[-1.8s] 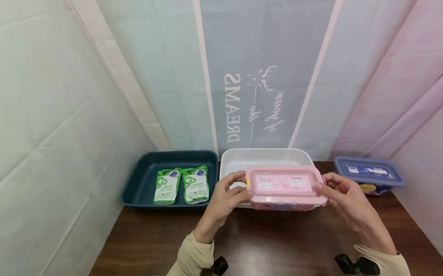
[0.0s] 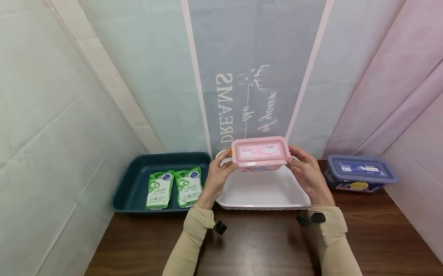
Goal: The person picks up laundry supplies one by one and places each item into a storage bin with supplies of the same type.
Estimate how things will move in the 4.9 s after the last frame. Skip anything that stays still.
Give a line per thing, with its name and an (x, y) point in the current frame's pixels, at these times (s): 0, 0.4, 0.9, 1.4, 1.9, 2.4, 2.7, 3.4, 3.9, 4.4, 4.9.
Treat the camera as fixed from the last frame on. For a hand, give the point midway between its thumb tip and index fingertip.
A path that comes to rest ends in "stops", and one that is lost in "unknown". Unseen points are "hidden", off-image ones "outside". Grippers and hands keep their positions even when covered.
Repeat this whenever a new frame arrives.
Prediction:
pink laundry pod box: (260, 153) (258, 154) (256, 158) (257, 159) (256, 160) stops
left hand: (238, 157) (237, 158) (236, 161) (237, 163) (237, 163) (237, 164) (237, 163) (237, 163) (237, 163) (238, 164) (244, 168)
right hand: (290, 153) (285, 154) (283, 158) (284, 159) (284, 160) (284, 160) (284, 160) (285, 159) (288, 158) (317, 149) (350, 161)

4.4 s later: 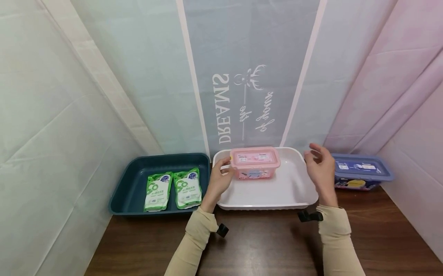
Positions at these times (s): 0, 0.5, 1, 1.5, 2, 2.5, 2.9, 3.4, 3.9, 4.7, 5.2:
blue laundry pod box: (359, 172) (359, 172) (357, 174) (358, 178) (360, 183) (361, 192) (363, 202) (364, 214) (353, 226) (340, 229) (332, 229)
left hand: (236, 164) (242, 168) (251, 172) (258, 178) (270, 185) (280, 196) (286, 202) (292, 211) (297, 217) (301, 221) (299, 220)
right hand: (315, 148) (347, 160) (345, 166) (346, 170) (351, 178) (352, 188) (353, 196) (351, 207) (336, 220) (326, 224) (317, 224)

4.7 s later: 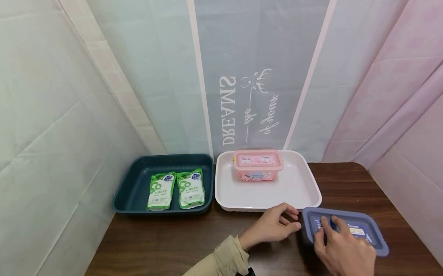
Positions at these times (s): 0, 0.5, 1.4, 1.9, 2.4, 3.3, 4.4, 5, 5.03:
blue laundry pod box: (343, 232) (336, 232) (320, 230) (315, 234) (313, 232) (307, 212) (284, 189) (277, 181) (277, 181)
left hand: (305, 224) (302, 223) (296, 224) (287, 226) (284, 222) (273, 203) (250, 182) (244, 177) (244, 177)
right hand: (328, 227) (320, 227) (340, 223) (349, 229) (348, 226) (346, 202) (323, 179) (315, 174) (315, 174)

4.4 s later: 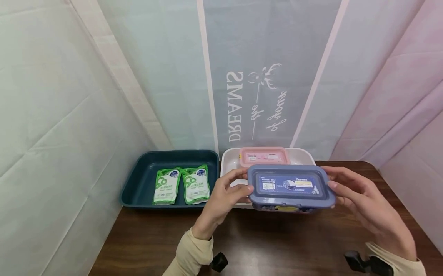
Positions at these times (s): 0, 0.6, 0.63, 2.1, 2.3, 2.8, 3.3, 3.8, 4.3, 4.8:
blue laundry pod box: (291, 189) (283, 180) (284, 180) (273, 180) (273, 181) (271, 181) stops
left hand: (256, 180) (250, 175) (250, 174) (247, 177) stops
right hand: (332, 179) (324, 174) (323, 173) (304, 174) (303, 175) (300, 175) stops

